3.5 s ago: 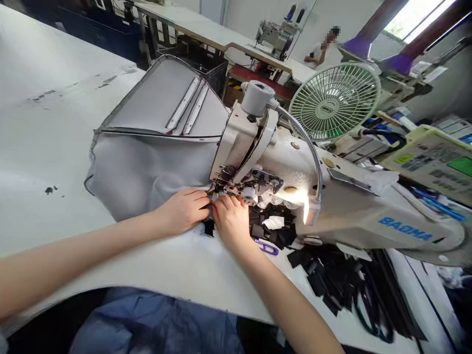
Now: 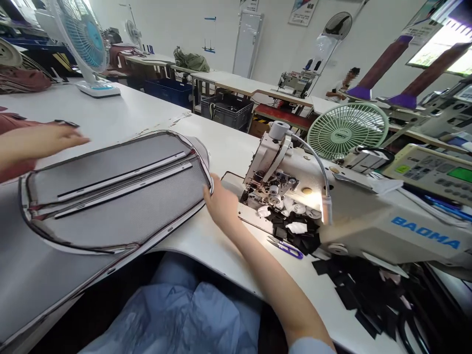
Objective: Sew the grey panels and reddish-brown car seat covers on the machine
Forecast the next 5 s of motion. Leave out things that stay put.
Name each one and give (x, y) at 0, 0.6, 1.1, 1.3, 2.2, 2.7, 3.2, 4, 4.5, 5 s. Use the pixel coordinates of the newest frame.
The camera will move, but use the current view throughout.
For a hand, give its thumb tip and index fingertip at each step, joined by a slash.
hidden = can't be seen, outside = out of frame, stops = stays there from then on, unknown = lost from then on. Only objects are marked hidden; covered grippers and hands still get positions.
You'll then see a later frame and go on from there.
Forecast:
reddish-brown seat cover with grey backing: (114, 197) (49, 156) (131, 194) (137, 188) (132, 161) (152, 176) (164, 180) (145, 184) (151, 177) (171, 177)
small black fabric tab: hidden hidden hidden hidden hidden hidden hidden (225, 207) (223, 204) (238, 200)
right hand: (200, 193)/(203, 182) (114, 204)/(119, 184) (244, 221)/(238, 204) (247, 206)/(236, 197) (192, 225)/(190, 209) (185, 245)/(191, 226) (264, 242)/(252, 229) (229, 206)/(229, 210) (215, 234)/(214, 221) (233, 224)/(230, 220)

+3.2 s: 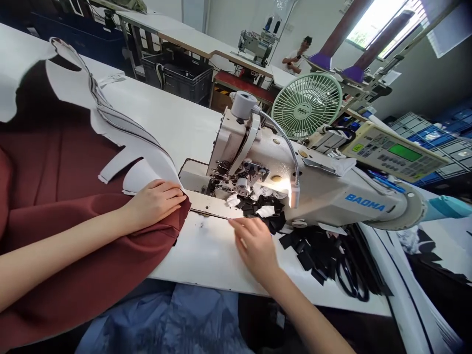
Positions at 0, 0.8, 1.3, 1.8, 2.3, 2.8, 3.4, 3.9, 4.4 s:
reddish-brown seat cover with grey backing: (81, 187) (41, 200) (51, 188) (94, 181) (110, 171) (111, 171) (121, 162) (112, 161) (111, 166)
small black fabric tab: hidden (189, 203) (187, 200) (204, 191) (208, 189) (208, 188) hidden hidden hidden
left hand: (180, 206)/(185, 201) (188, 208)/(190, 194) (186, 201)/(190, 194) (204, 192)/(205, 186) (206, 190)/(205, 187) (206, 190)/(203, 187) (207, 194)/(207, 190) (200, 198)/(191, 205) (203, 200)/(192, 209)
right hand: (236, 235)/(223, 224) (194, 201)/(194, 205) (180, 239)/(177, 224) (201, 221)/(197, 216) (202, 219)/(199, 214) (200, 221)/(197, 212) (208, 210)/(200, 201) (212, 200)/(206, 197) (209, 202)/(209, 202)

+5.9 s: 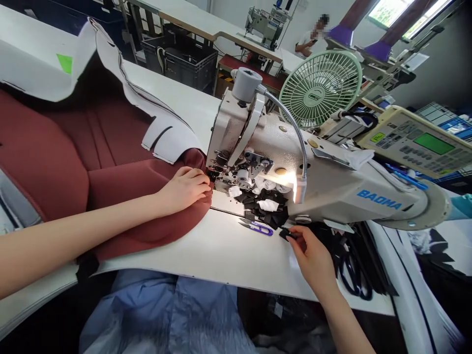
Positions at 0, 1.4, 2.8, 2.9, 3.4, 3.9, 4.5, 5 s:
reddish-brown seat cover with grey backing: (100, 162) (109, 149) (115, 128) (108, 128) (126, 202) (138, 187) (126, 184) (78, 182)
small black fabric tab: (286, 234) (210, 186) hidden hidden hidden hidden hidden hidden
long black plastic strip: hidden hidden hidden hidden hidden (366, 247) (401, 313) (224, 249)
left hand: (207, 192)/(208, 190) (206, 185)/(209, 185) (203, 185)/(198, 188) (203, 186)/(200, 189) (198, 205)/(205, 184) (193, 203)/(205, 185) (194, 205)/(206, 196) (193, 204)/(207, 178)
right hand: (288, 236)/(287, 231) (204, 208)/(203, 203) (78, 232)/(95, 218) (85, 217)/(89, 211) (128, 335)/(113, 311) (352, 250)/(355, 247) (423, 337)/(415, 340) (227, 251)/(229, 247)

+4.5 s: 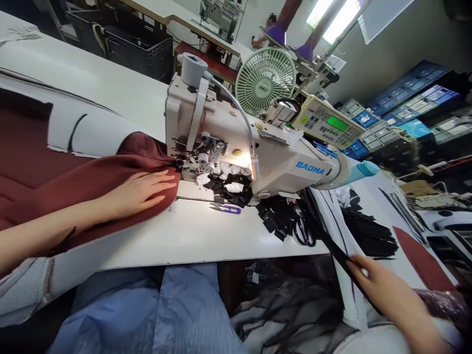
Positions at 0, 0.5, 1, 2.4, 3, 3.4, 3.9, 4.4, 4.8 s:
reddish-brown seat cover with grey backing: (74, 182) outside (3, 172) (37, 136) (14, 121) (8, 137) outside (14, 169) (44, 164)
long black plastic strip: (332, 246) (197, 227) (147, 240) (170, 211) (174, 193) (173, 192) (174, 192) (174, 190) (175, 186)
left hand: (163, 196)/(176, 186) (161, 195)/(172, 166) (165, 182)/(176, 176) (175, 166)/(177, 161) (144, 172)/(145, 167) unknown
right hand: (343, 256)/(339, 260) (198, 226)/(200, 224) (167, 210)/(166, 217) (179, 189)/(177, 190) (179, 199)/(178, 203) (179, 209)/(176, 213) (182, 206)/(178, 210) (175, 219)/(174, 220) (173, 228)/(170, 229)

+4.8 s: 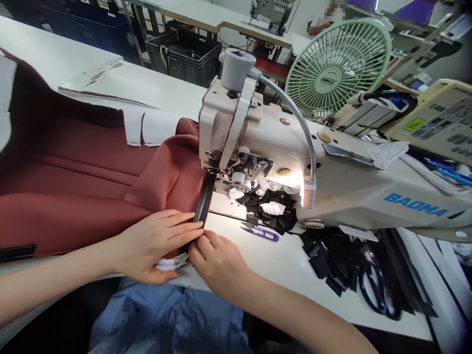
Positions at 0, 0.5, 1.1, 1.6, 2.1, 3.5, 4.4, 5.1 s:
reddish-brown seat cover with grey backing: (96, 177) (106, 163) (113, 152) (112, 143) (113, 132) (104, 129) (108, 131) (109, 129)
long black plastic strip: (204, 202) (204, 200) (207, 190) (210, 184) (211, 182) (207, 186) hidden hidden
left hand: (175, 267)/(200, 235) (174, 260)/(202, 229) (193, 227)/(203, 212) (200, 210)/(207, 197) (202, 197)/(205, 191) (203, 180)/(200, 181) (204, 177)/(201, 181) unknown
right hand: (197, 250)/(193, 250) (188, 250)/(187, 250) (207, 221)/(204, 219) (209, 208)/(205, 205) (213, 200)/(209, 194) (215, 201)/(210, 190) (213, 196)/(211, 190) (212, 196)/(209, 189)

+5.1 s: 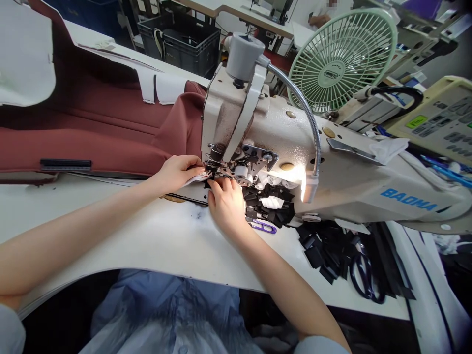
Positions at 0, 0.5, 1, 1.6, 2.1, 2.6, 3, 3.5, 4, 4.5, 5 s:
reddish-brown seat cover with grey backing: (103, 118) (105, 120) (104, 122) (105, 127) (109, 121) (109, 121) (108, 122) (101, 125) (96, 120) (71, 174) (79, 162)
right hand: (211, 190)/(208, 182) (213, 184)/(207, 183) (208, 187)/(201, 189) (226, 193)/(213, 191) (217, 192)/(211, 181) (216, 192)/(209, 181) (213, 191)/(209, 185) (214, 196)/(209, 194) (205, 190)/(209, 178) (197, 175)/(194, 176) (186, 204)/(185, 200)

